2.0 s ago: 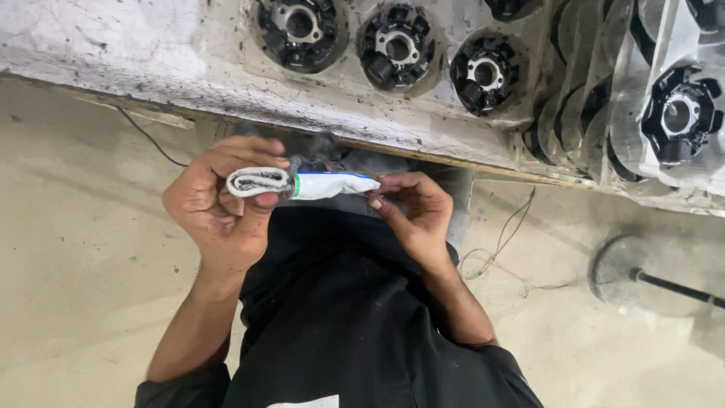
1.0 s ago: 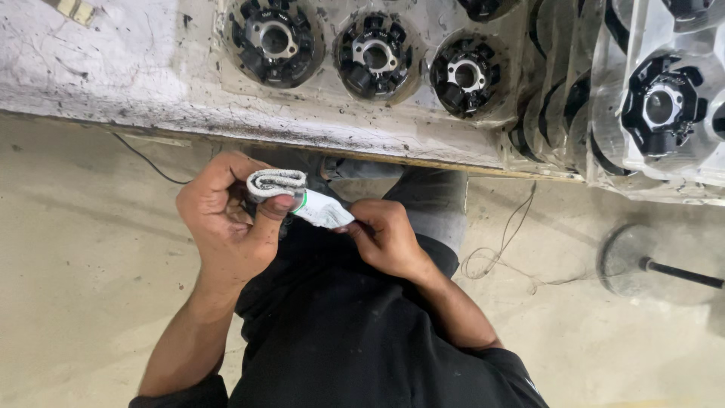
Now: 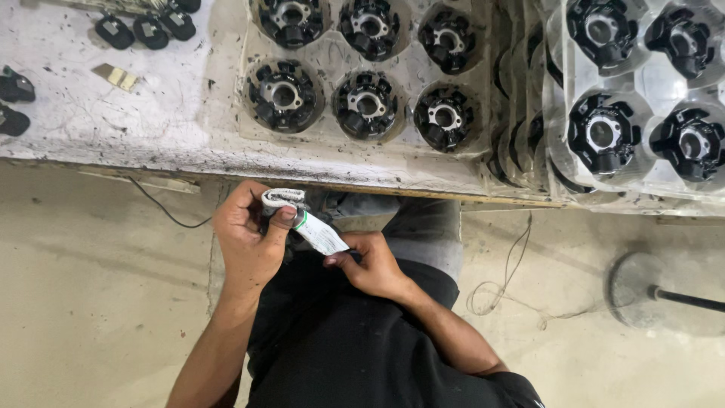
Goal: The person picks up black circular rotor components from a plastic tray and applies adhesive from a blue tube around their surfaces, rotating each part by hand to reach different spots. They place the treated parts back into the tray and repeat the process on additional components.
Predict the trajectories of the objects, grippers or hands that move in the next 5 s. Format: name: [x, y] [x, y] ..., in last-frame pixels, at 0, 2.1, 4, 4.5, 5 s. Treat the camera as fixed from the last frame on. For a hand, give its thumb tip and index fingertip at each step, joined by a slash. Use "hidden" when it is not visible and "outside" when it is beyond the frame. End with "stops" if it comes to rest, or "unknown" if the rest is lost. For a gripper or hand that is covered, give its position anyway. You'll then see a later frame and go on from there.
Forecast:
white and blue adhesive tube with green band: [319, 235] [355, 240] [356, 239] [358, 247] [347, 224]
folded stained white-grey cloth: [283, 201] hidden hidden hidden [307, 213]
right hand: [330, 257]/[326, 256] [359, 260]/[348, 261] [368, 260]/[350, 261] [373, 306]/[373, 312] [381, 274]/[380, 280]

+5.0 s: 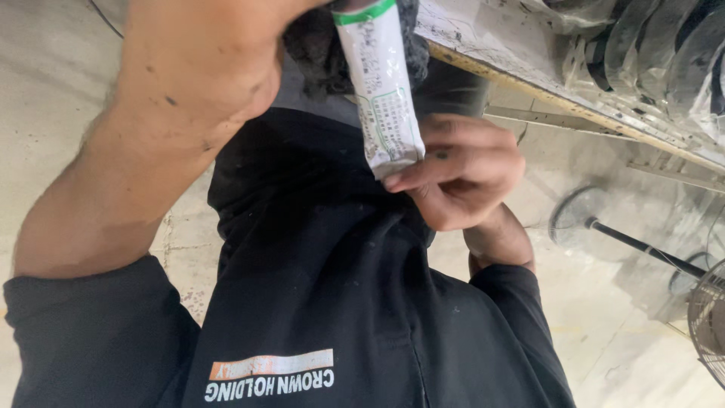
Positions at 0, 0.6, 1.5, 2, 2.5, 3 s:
white and blue adhesive tube with green band: [379, 82] [387, 98] [371, 167] [370, 144] [385, 99] [379, 122]
folded stained white-grey cloth: [323, 45] [335, 60] [384, 33] outside [314, 63] [302, 94]
left hand: [319, 10]/[323, 8] [336, 31]/[344, 17] [371, 35]/[359, 46] [305, 49]/outside [339, 94]/[295, 59] [325, 91]/[295, 83]
right hand: [404, 167]/[402, 175] [415, 161]/[417, 174] [364, 215]/[347, 231] [384, 228]/[417, 154] [385, 129]/[401, 77] [371, 142]/[388, 110]

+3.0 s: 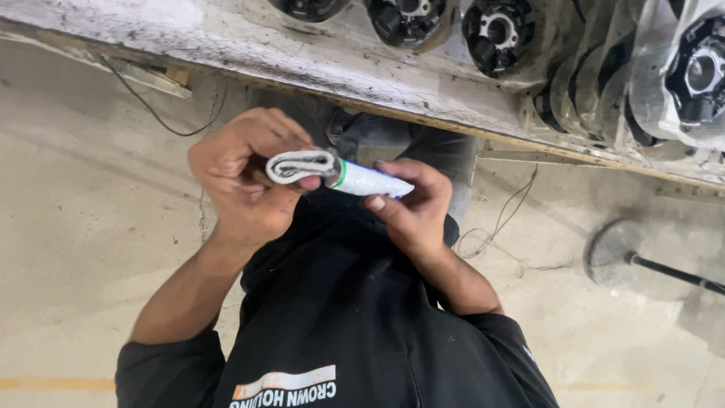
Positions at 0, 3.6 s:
white and blue adhesive tube with green band: [368, 180] [445, 181]
right hand: [368, 196]/[380, 169] [447, 199]/[462, 179]

